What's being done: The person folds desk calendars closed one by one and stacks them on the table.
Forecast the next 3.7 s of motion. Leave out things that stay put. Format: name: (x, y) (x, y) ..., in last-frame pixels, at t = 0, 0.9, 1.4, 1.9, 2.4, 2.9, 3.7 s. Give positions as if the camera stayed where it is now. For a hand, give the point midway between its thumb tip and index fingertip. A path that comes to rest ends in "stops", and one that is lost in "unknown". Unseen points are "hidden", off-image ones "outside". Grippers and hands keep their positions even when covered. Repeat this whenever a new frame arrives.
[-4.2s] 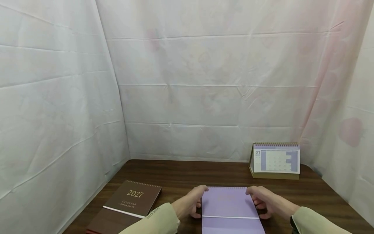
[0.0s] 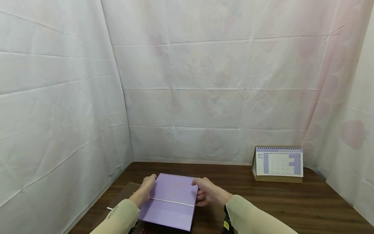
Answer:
lilac desk calendar with white band: (171, 200) (153, 199) (144, 199) (138, 201) (133, 204) (133, 206) (126, 207)
right hand: (195, 185) (177, 184) (168, 185) (162, 187) (158, 189) (157, 196) (216, 157)

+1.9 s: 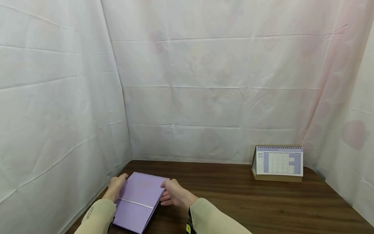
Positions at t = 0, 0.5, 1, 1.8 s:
lilac desk calendar with white band: (137, 200) (133, 203) (133, 205) (126, 206)
left hand: (121, 180) (116, 184) (117, 186) (190, 160)
right hand: (161, 187) (158, 189) (157, 195) (216, 156)

